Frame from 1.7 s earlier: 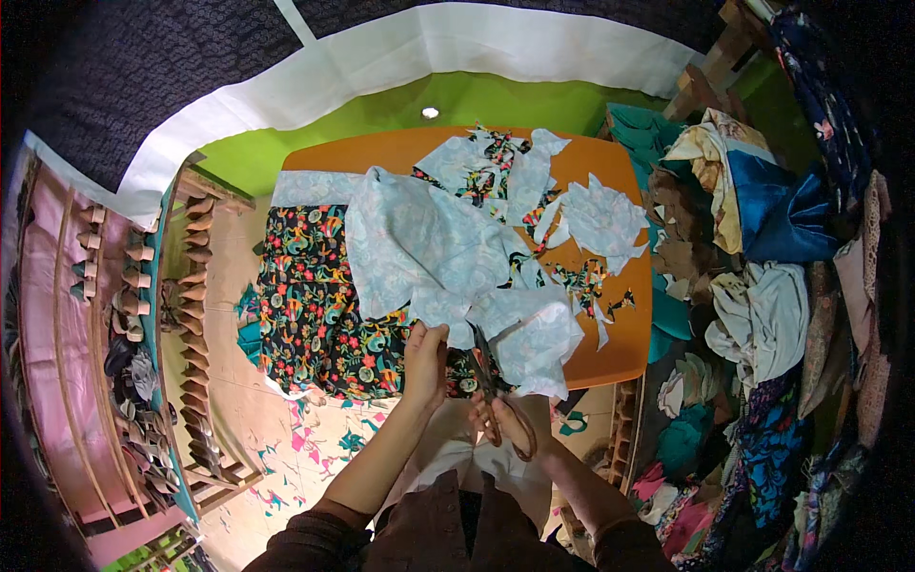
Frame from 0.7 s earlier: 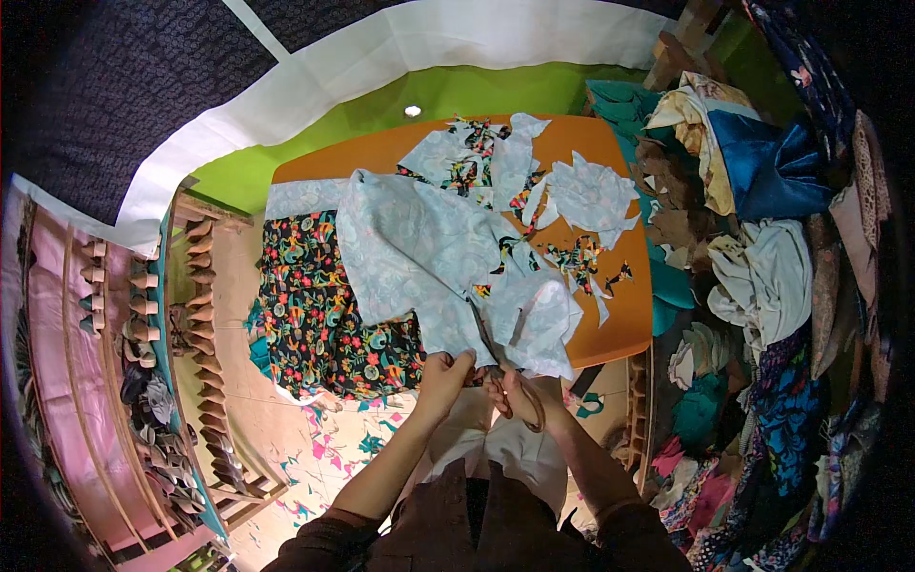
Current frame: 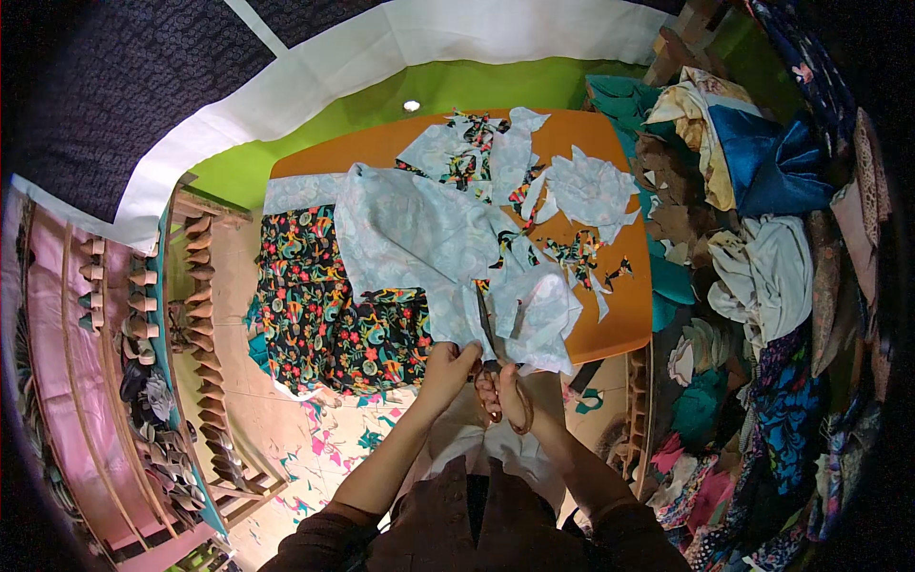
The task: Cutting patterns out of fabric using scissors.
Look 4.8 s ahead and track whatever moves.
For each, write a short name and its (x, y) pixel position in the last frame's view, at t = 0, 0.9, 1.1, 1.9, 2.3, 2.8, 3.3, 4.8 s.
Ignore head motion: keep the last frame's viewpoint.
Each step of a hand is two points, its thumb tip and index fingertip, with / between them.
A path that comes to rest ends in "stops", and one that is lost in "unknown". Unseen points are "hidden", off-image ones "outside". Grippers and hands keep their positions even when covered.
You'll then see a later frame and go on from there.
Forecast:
large metal scissors: (499, 355) (553, 364) (574, 350) (610, 287) (623, 228) (633, 206) (634, 241) (653, 224)
large floral fabric with pale blue reverse: (403, 267) (402, 255) (405, 253) (416, 256) (427, 262) stops
left hand: (477, 343)/(474, 367) (455, 315)/(434, 270) (443, 293)/(389, 263) (517, 278)/(537, 247) (540, 254)/(559, 216) (517, 230)/(548, 240) (521, 233)/(555, 230) (548, 253)/(551, 242)
right hand: (504, 357)/(481, 385) (572, 357)/(531, 374) (594, 343)/(553, 354) (607, 291)/(588, 300) (605, 248)/(603, 238) (613, 250)/(608, 220) (623, 281)/(611, 256) (638, 238)/(622, 221)

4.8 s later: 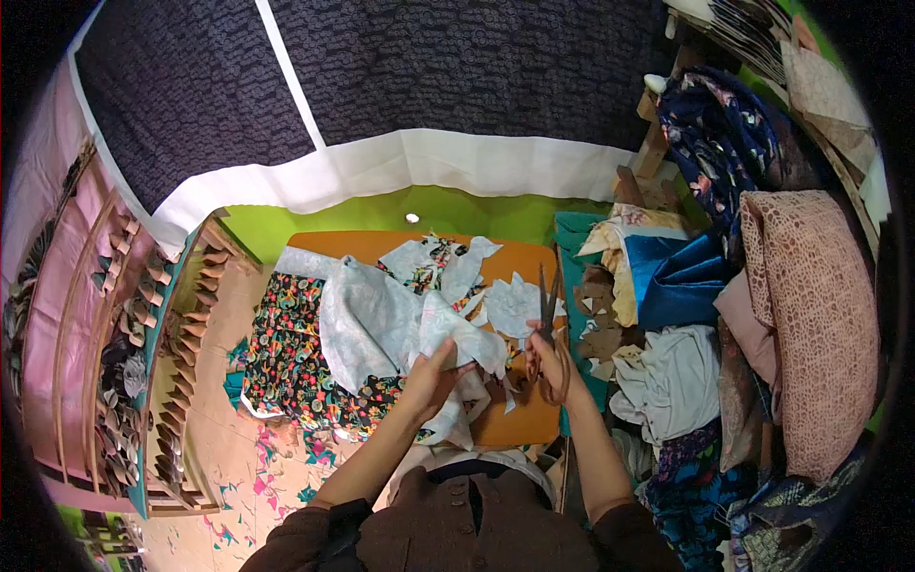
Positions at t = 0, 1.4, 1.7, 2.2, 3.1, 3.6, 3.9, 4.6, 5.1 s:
large metal scissors: (548, 333) (500, 383) (502, 378) (501, 385) (500, 396) (495, 392) (482, 392) (434, 390) (402, 386)
large floral fabric with pale blue reverse: (369, 329) (367, 327) (369, 328) (367, 329) (368, 333) (364, 332) (363, 327) (349, 324) (333, 321)
left hand: (448, 341)/(458, 336) (437, 328)/(455, 324) (463, 345)/(464, 356) (471, 354)/(468, 353) (479, 375)/(473, 364) (474, 370)/(463, 367) (461, 363)/(443, 370) (419, 365)/(405, 354) (385, 345)/(386, 339)
right hand: (529, 341)/(524, 330) (498, 403)/(485, 384) (513, 390)/(486, 385) (522, 394)/(490, 404) (526, 400)/(492, 416) (511, 403)/(483, 400) (498, 401)/(466, 401) (453, 396)/(425, 404) (416, 402)/(393, 397)

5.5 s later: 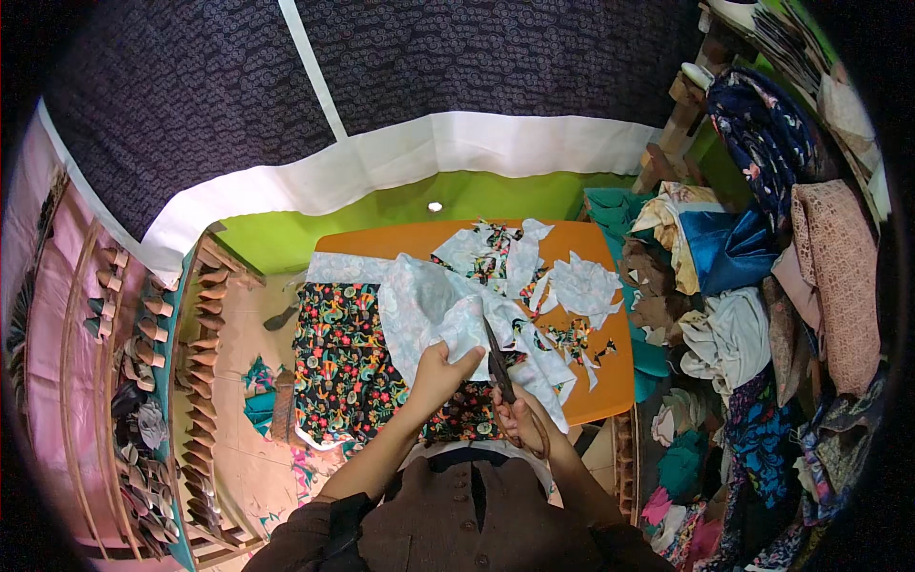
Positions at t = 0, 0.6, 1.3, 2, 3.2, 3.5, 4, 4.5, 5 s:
large metal scissors: (505, 385) (503, 385) (510, 384) (511, 366) (507, 369) (511, 374) stops
left hand: (480, 349)/(476, 355) (486, 357)/(469, 372) (490, 368)/(476, 374) (483, 330)/(480, 328) (490, 332)/(486, 342) (497, 334)/(491, 345) (492, 332)/(493, 335) (496, 341)/(494, 345) (498, 345)/(497, 347)
right hand: (519, 396)/(493, 402) (526, 392)/(492, 405) (532, 385)/(502, 401) (519, 379)/(504, 385) (523, 379)/(493, 383) (534, 377)/(496, 385) (531, 375)/(502, 395) (529, 375)/(502, 390) (541, 376)/(499, 389)

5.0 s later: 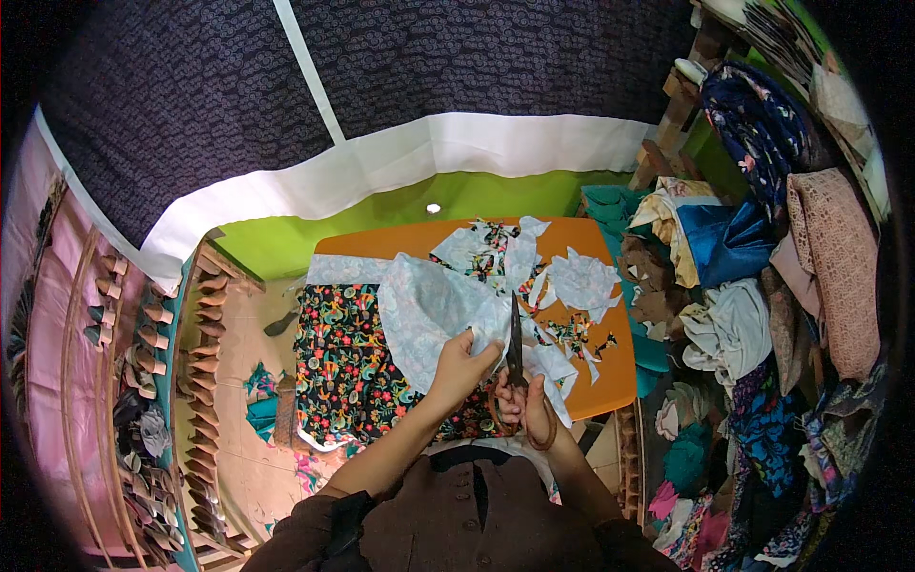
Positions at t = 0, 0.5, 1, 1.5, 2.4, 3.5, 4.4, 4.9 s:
large metal scissors: (516, 372) (516, 375) (517, 374) (515, 371) (523, 367) (575, 316) (626, 240) (656, 261)
large floral fabric with pale blue reverse: (416, 327) (415, 328) (413, 329) (414, 331) (415, 332) (428, 345) stops
small pale blue fabric piece: hidden hidden hidden hidden hidden (540, 356) (588, 279) (583, 178)
left hand: (500, 341)/(499, 343) (499, 342)/(497, 345) (497, 346)/(497, 349) (494, 349)/(495, 351) (495, 355)/(494, 349) (539, 372)/(534, 372) (600, 285)/(597, 282) (624, 199)/(605, 184)
right hand: (544, 371)/(503, 385) (541, 370)/(505, 390) (544, 363)/(506, 389) (539, 362)/(505, 387) (549, 357)/(511, 382) (552, 334)/(556, 318) (618, 250)/(603, 248) (672, 278)/(624, 255)

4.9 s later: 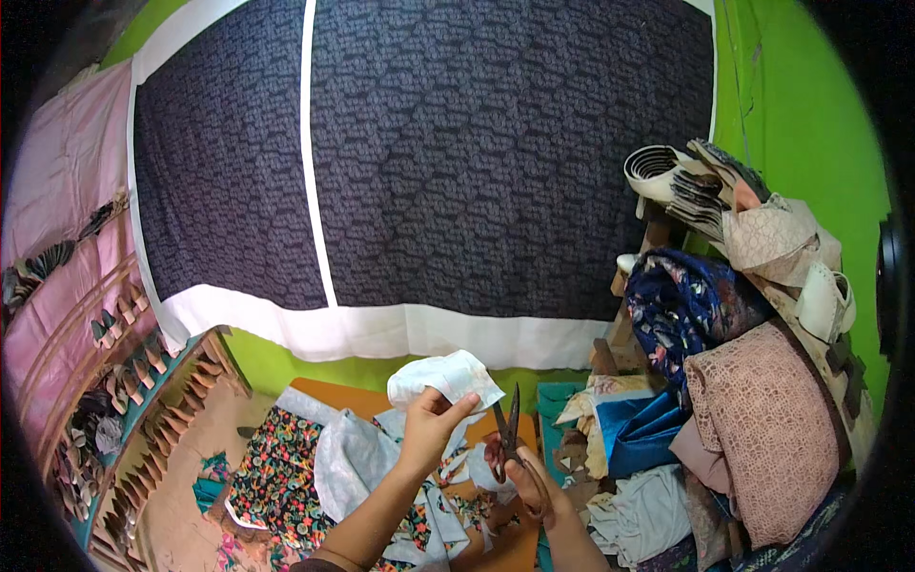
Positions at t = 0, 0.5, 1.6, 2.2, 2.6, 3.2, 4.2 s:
large metal scissors: (509, 449) (509, 424) (531, 437) (540, 436) (543, 438) (547, 438) (552, 439)
small pale blue fabric piece: (446, 379) (445, 357) (466, 361) (481, 366) (495, 373) (511, 379) (522, 380)
left hand: (475, 397)/(470, 385) (484, 382)/(475, 365) (510, 392)/(498, 379) (529, 400)/(510, 398) (523, 411)/(512, 375) (534, 416)/(521, 372) (538, 415)/(519, 403)
right hand: (508, 463)/(490, 443) (530, 452)/(492, 430) (559, 470)/(510, 438) (575, 469)/(520, 443) (572, 468)/(522, 446) (575, 462)/(530, 446) (573, 455)/(535, 448)

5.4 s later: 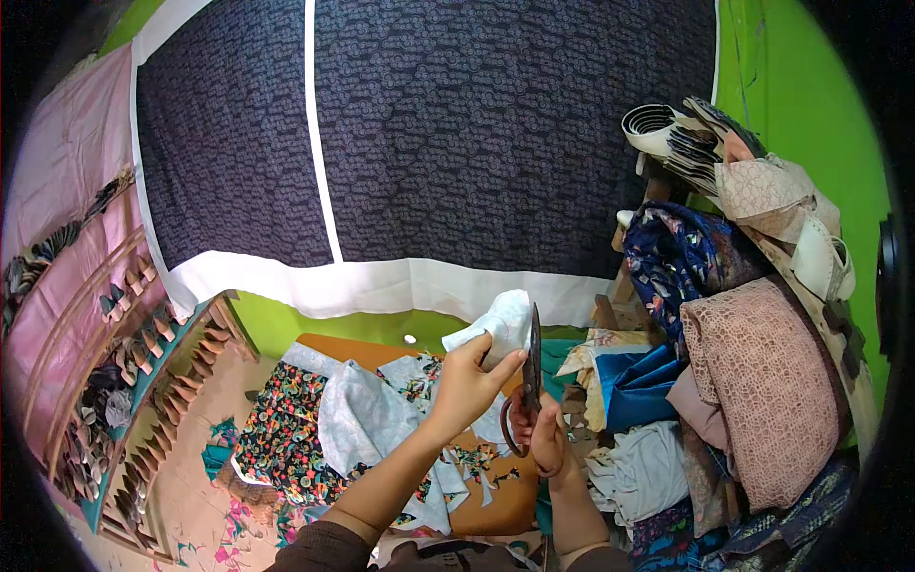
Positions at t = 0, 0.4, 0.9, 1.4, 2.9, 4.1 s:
small pale blue fabric piece: (505, 323) (509, 320) (508, 323) (496, 322) (503, 331) (479, 325)
left hand: (518, 355)/(491, 362) (524, 358)/(499, 356) (521, 359)/(505, 344) (514, 343)/(492, 320) (521, 361)/(500, 328) (509, 350)/(484, 311)
right hand: (550, 404)/(513, 404) (559, 396)/(519, 405) (554, 397)/(522, 402) (537, 412)/(504, 405) (556, 410)/(519, 403) (532, 415)/(516, 403)

